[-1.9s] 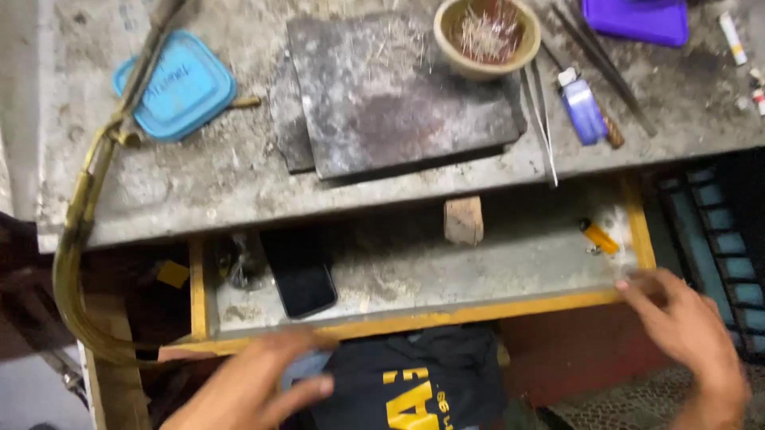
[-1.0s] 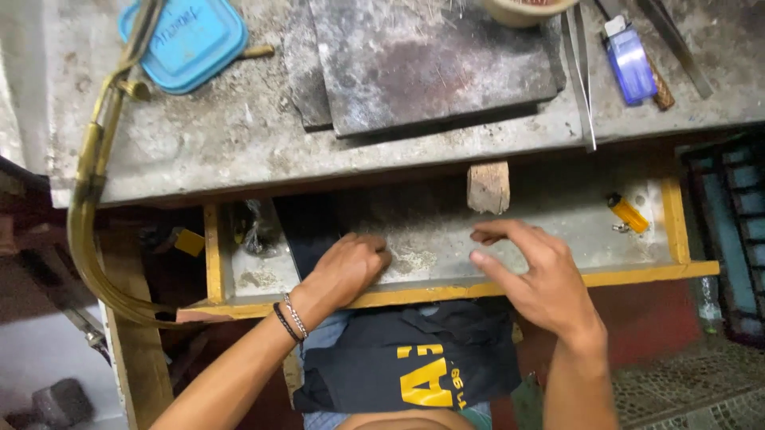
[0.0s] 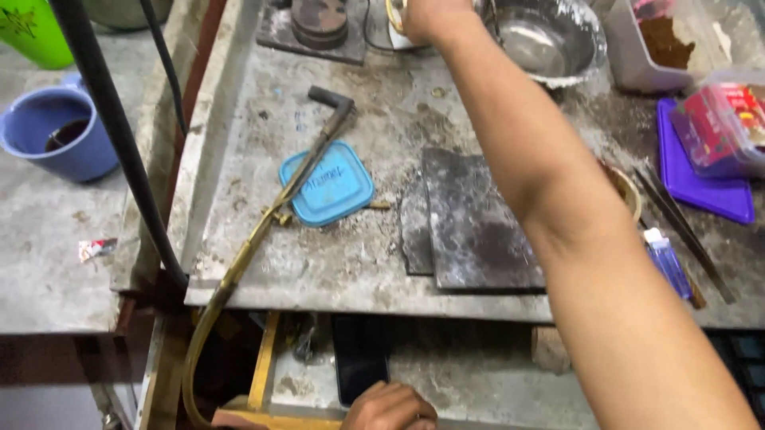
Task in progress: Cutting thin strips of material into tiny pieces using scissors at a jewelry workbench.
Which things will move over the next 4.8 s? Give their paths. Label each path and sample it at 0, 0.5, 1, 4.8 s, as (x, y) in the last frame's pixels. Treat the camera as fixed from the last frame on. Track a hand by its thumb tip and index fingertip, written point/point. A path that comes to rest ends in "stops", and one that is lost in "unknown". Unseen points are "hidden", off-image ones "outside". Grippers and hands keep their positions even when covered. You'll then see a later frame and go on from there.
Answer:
scissors with red and yellow handles: (396, 14) (397, 11) (425, 98) outside
left hand: (440, 420)/(430, 426) (346, 299)/(335, 289) (283, 247)/(270, 233) unknown
right hand: (410, 23)/(419, 20) (398, 17)/(413, 32) (444, 117)/(453, 107) outside

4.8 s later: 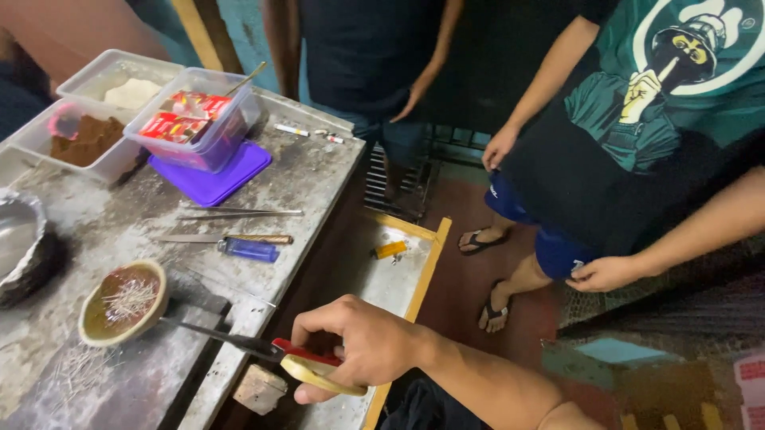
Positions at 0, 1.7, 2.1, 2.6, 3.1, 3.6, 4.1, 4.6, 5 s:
scissors with red and yellow handles: (277, 351) (273, 340) (294, 325) (294, 319) (302, 316) (306, 309) (231, 382) outside outside
right hand: (299, 396)/(307, 364) (295, 389)/(281, 344) (317, 382)/(301, 348) (314, 376)/(295, 342) (320, 369)/(302, 337) (327, 367)/(309, 334) outside/(230, 415) outside outside

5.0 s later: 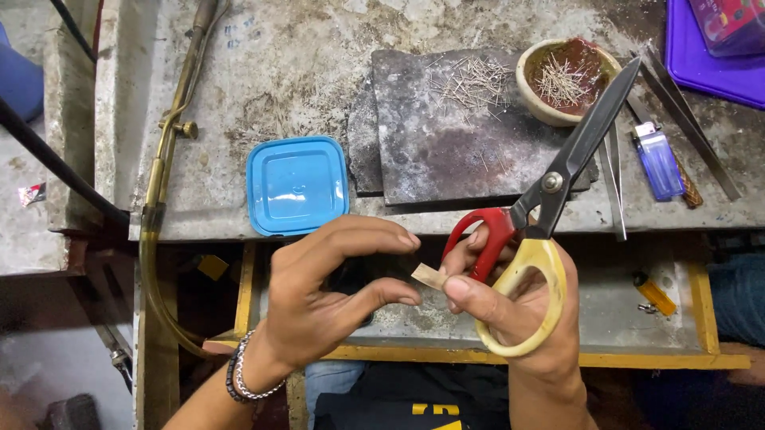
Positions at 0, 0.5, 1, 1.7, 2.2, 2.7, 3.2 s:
scissors with red and yellow handles: (541, 205) (537, 207) (544, 206) (525, 209) (549, 203) (493, 255) (485, 288)
small thin metal strip: (430, 277) (433, 281) (440, 264) (439, 270) (439, 275) (409, 240) (401, 258)
left hand: (423, 295)/(405, 245) (444, 290)/(445, 271) (408, 256)/(440, 250) (424, 288)/(440, 278) (436, 277)/(456, 256) (403, 242)/(426, 230) (399, 258)/(417, 251)
right hand: (447, 280)/(464, 249) (447, 281)/(458, 245) (459, 275)/(470, 245) (441, 287)/(465, 247) (453, 287)/(464, 247) (502, 344)/(444, 265) (476, 352)/(455, 285)

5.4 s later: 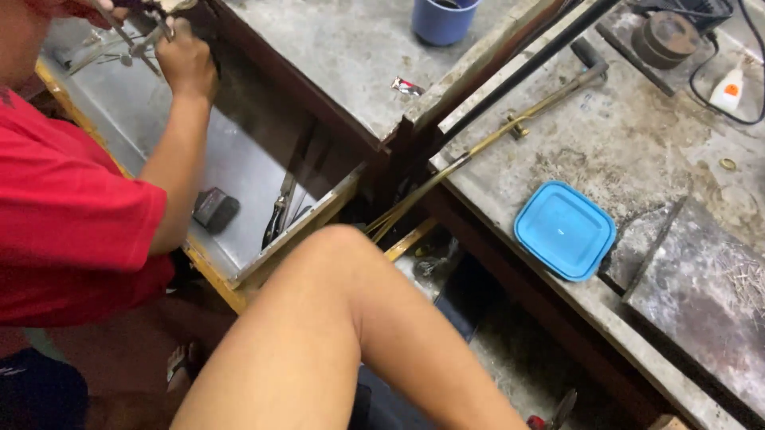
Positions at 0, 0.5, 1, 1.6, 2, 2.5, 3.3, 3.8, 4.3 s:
small thin metal strip: hidden hidden hidden (721, 357) (754, 365) (752, 369) (754, 373) outside outside
left hand: (166, 19)/(176, 35) (406, 404)/(405, 409) outside (731, 350)/(737, 356) (761, 357)/outside (748, 369)/(761, 364) (753, 378)/(760, 369) outside outside

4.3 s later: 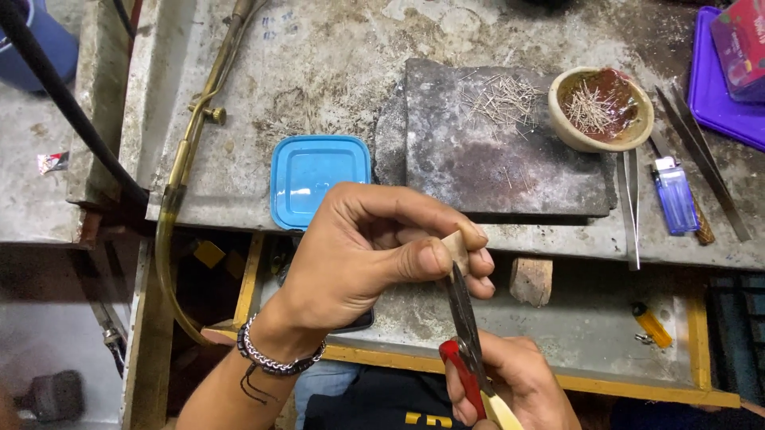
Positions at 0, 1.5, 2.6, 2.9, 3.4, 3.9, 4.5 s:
scissors with red and yellow handles: (471, 355) (468, 362) (468, 366) stops
small thin metal strip: (455, 252) (462, 266) (462, 278) (460, 280) (457, 282) (441, 274) (447, 272)
left hand: (450, 256)/(467, 241) (452, 266)/(479, 250) (446, 278)/(473, 261) (444, 281)/(473, 259) (440, 287)/(473, 260) (424, 270)/(463, 252) (435, 270)/(463, 253)
right hand: (446, 371)/(450, 390) (452, 390)/(454, 408) (446, 408)/(452, 413) (442, 402)/(456, 419) (446, 406)/(459, 421) (435, 387)/(443, 415) (435, 390)/(443, 412)

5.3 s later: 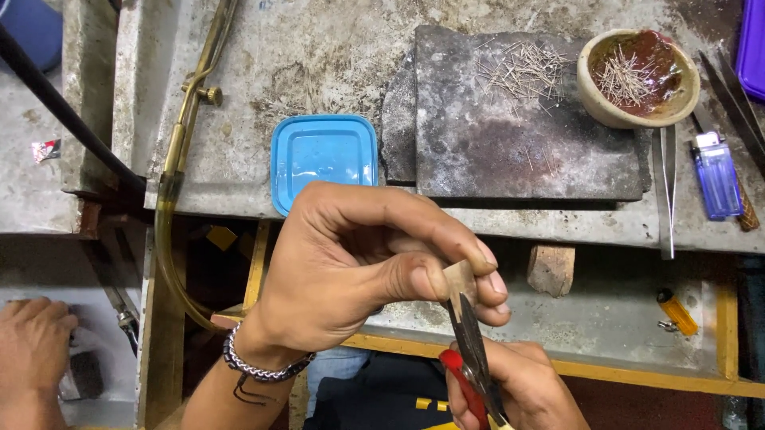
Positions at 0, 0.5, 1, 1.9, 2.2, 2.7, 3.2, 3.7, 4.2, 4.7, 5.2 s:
small thin metal strip: (460, 283) (461, 285) (459, 284) (463, 287) (464, 293) (472, 296) (476, 303) (480, 302) (456, 290) (460, 291) (464, 300)
left hand: (445, 286)/(482, 257) (445, 286)/(481, 261) (449, 284)/(478, 258) (446, 292)/(480, 262) (449, 297)/(482, 265) (455, 298)/(488, 273) (459, 306)/(491, 279) (466, 305)/(494, 278) (435, 288)/(476, 262) (448, 290)/(480, 265) (448, 296)/(481, 270)
right hand: (453, 371)/(458, 415) (454, 365)/(462, 416) (452, 384)/(461, 416) (452, 393)/(462, 418) (453, 386)/(466, 416) (455, 394)/(459, 415) (457, 392)/(456, 408) (456, 396)/(457, 407) (448, 360)/(453, 418) (450, 351)/(457, 419) (447, 350)/(456, 420)

